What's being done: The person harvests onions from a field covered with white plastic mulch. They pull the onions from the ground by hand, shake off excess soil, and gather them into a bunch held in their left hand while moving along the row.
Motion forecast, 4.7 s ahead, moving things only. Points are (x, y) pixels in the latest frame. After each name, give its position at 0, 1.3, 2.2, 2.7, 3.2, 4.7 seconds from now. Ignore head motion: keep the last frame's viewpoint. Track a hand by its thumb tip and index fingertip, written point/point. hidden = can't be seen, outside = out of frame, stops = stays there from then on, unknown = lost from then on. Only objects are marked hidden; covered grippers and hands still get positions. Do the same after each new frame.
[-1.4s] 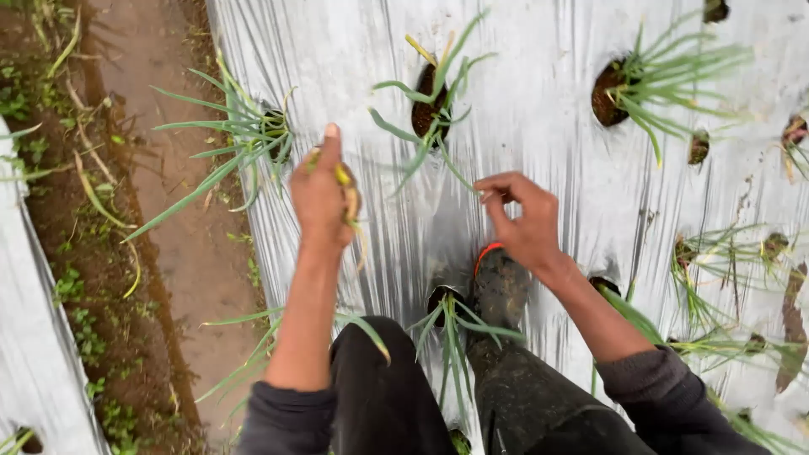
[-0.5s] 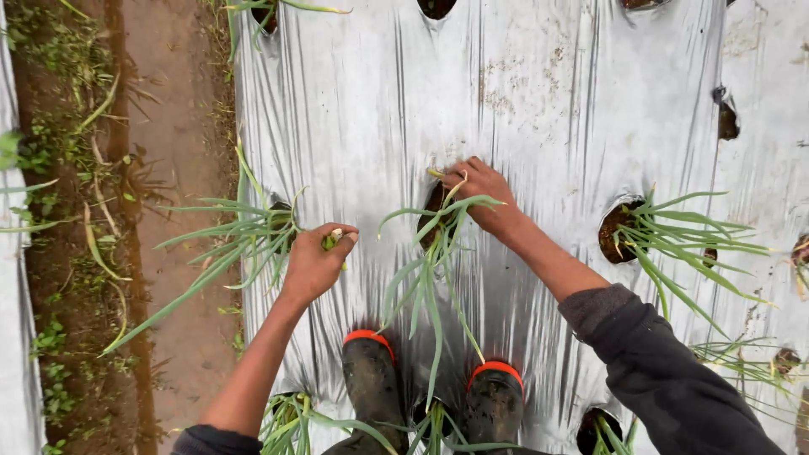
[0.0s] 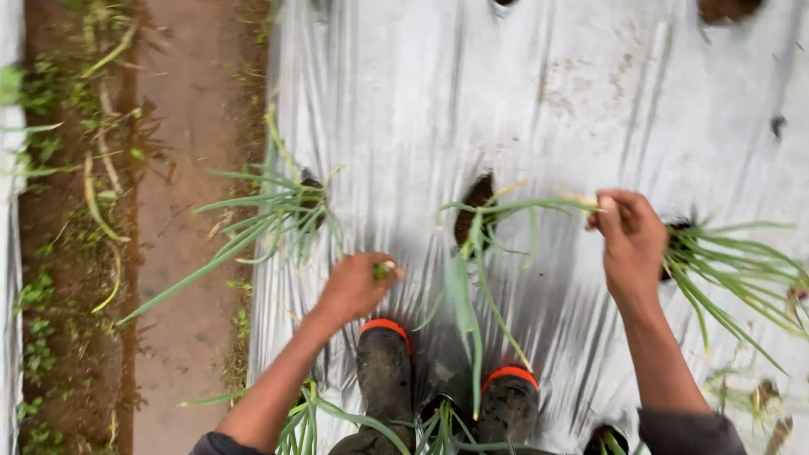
bunch of onion leaves: (380, 270) (295, 370) (288, 377) (292, 379) stops
left hand: (406, 272)/(398, 263) (286, 321)/(295, 351) (284, 331)/(286, 360) (284, 330)/(295, 363) (283, 332)/(292, 365) (289, 338)/(301, 352)
right hand: (605, 199)/(601, 197) (298, 197)/(300, 188) (312, 187)/(311, 184) (331, 182)/(338, 182) (321, 164)/(317, 161) (333, 187)/(337, 187)

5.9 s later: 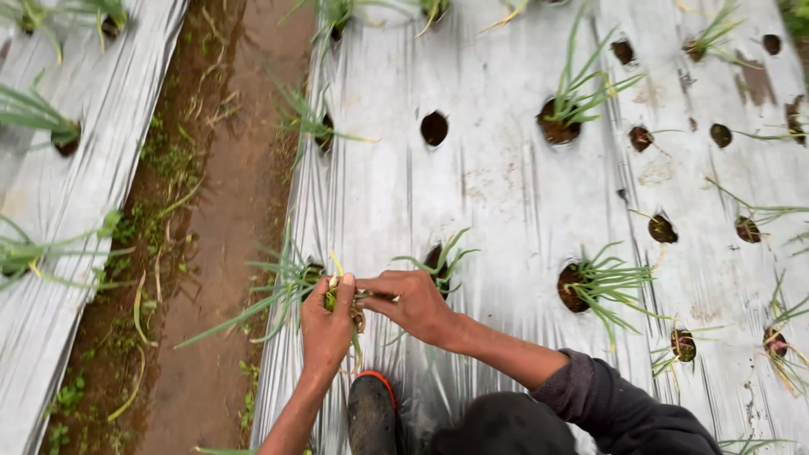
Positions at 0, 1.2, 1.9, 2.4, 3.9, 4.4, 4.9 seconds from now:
bunch of onion leaves: (341, 301) (425, 124) (409, 57) (424, 26) (488, 1) (492, 14) (468, 16)
left hand: (351, 279)/(358, 292) (449, 112)/(449, 123) (399, 3)/(411, 8) (422, 11)/(433, 5) outside/(497, 8) (503, 12)/(501, 18) (479, 10)/(476, 18)
right hand: (360, 303)/(350, 283) (433, 145)/(430, 117) (418, 59)/(419, 53) (431, 54)/(429, 60) (522, 10)/(519, 12) (555, 37)/(553, 30) (588, 11)/(589, 14)

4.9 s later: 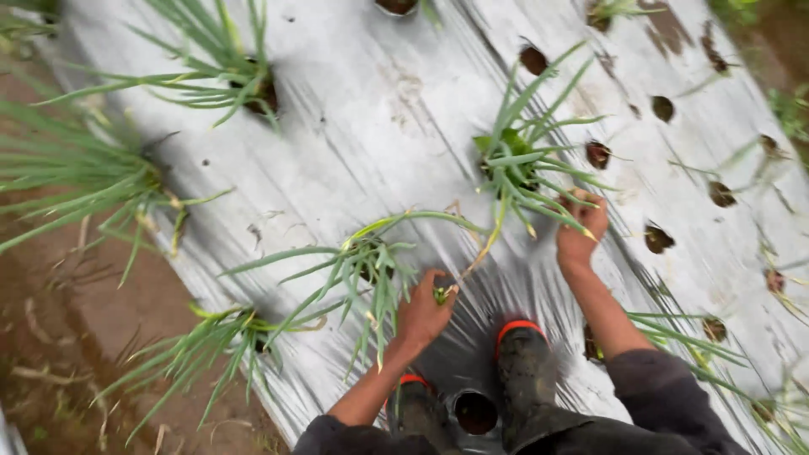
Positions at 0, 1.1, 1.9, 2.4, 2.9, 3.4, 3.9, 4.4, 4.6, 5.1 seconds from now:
bunch of onion leaves: (441, 294) (415, 362) (398, 355) (326, 366) (358, 293) (361, 304) (364, 316) (368, 331) (442, 374) (449, 340)
long green onion leaf: (417, 215) hidden (457, 244) (498, 307) (485, 348) (515, 347) (541, 346) (513, 313) (523, 315) (484, 356)
left hand: (458, 292)/(446, 279) (430, 354)/(426, 342) (418, 348)/(417, 344) (351, 355)/(365, 334) (371, 287)/(371, 277) (371, 266)/(365, 252) (371, 278)/(371, 282) (374, 308)/(391, 313) (464, 365)/(448, 363) (483, 339)/(476, 321)
right hand: (573, 193)/(578, 198) (340, 261)/(352, 259) (401, 192)/(388, 186) (434, 240)/(438, 236) (396, 269)/(371, 260) (432, 278)/(422, 274) (451, 276)/(446, 273) (443, 222)/(447, 216) (452, 223)/(452, 222) (492, 228)/(499, 267)

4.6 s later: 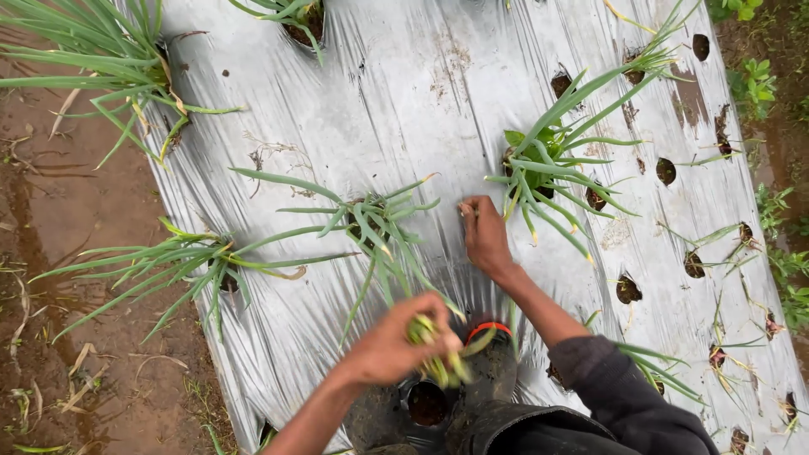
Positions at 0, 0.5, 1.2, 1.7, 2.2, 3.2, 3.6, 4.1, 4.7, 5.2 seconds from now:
bunch of onion leaves: (432, 344) (440, 316) (414, 307) (414, 324) (438, 342) (430, 325) stops
long green onion leaf: (511, 316) (471, 342) hidden hidden hidden hidden hidden hidden hidden hidden
yellow-tipped onion stalk with white base: (459, 221) (459, 221) (459, 221) (459, 221) (506, 241) (534, 246) stops
left hand: (457, 339)/(441, 334) (477, 322)/(472, 304) (421, 296)/(432, 304) (418, 278)/(409, 316) (462, 318)/(449, 338) (455, 306)/(436, 324) (450, 309)/(419, 300) stops
right hand: (466, 207)/(465, 206) (517, 214)/(513, 254) (419, 300)/(411, 289) (485, 262)/(440, 263) (507, 207)/(497, 199) (543, 176)/(540, 172) (524, 184)/(518, 178) (532, 181)/(525, 193) (533, 179)/(526, 183) (557, 178)/(545, 182)

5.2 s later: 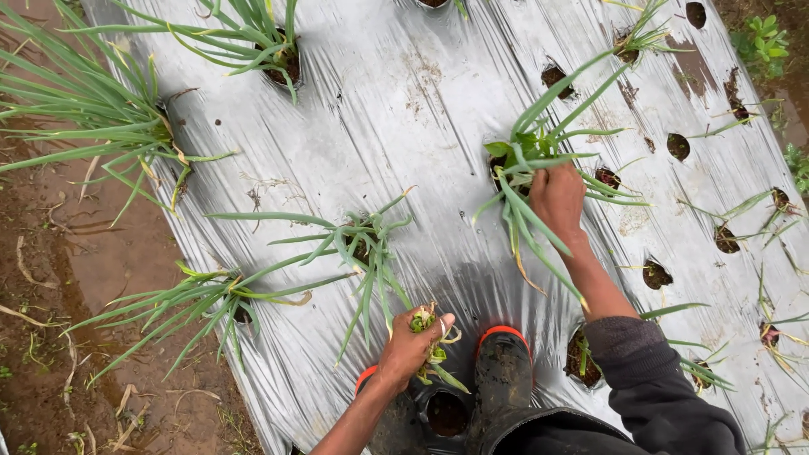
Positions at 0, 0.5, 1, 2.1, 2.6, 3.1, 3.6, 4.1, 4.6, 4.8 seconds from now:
bunch of onion leaves: (429, 332) (429, 333) (429, 334) (418, 330) (166, 437) outside (201, 425) (177, 386) (144, 410) (150, 418)
yellow-tipped onion stalk with white base: (513, 240) (502, 244) (506, 245) (538, 206) outside hidden hidden hidden hidden hidden
left hand: (448, 315)/(420, 311) (447, 315)/(420, 310) (447, 316)/(421, 310) (438, 313)/(410, 299) (174, 429)/(202, 388) outside/(185, 439) (146, 427)/(177, 420) (158, 366)/(183, 348) (73, 438)/(131, 411) (83, 423)/(121, 426)
right hand: (546, 172)/(535, 177) (499, 184)/(502, 180) (506, 175)/(509, 179) (591, 192)/(588, 185) (66, 440)/outside outside (208, 397)/(219, 387) (211, 372)/(206, 374) (150, 353)/(166, 339) (183, 417)/(175, 398)

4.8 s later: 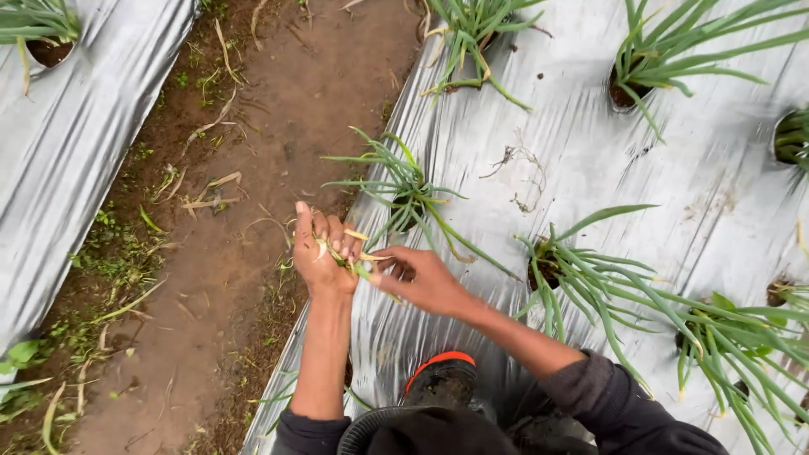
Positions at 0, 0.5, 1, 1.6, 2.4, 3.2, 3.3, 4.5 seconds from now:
bunch of onion leaves: (341, 253) (377, 269) (391, 260) (405, 225) (345, 263) (353, 224) (376, 223) (419, 236)
left hand: (294, 209)/(322, 241) (379, 236)/(398, 262) (415, 254)/(410, 260) (414, 228)/(395, 210) (359, 242)/(341, 236) (371, 218)/(361, 211) (403, 230)/(389, 227) (430, 246)/(429, 242)
right hand: (374, 279)/(370, 257) (397, 274)/(401, 273) (472, 190)/(474, 184) (427, 236)/(412, 243) (445, 193)/(442, 189) (453, 160)/(433, 165) (471, 147)/(446, 153) (444, 206)/(448, 205)

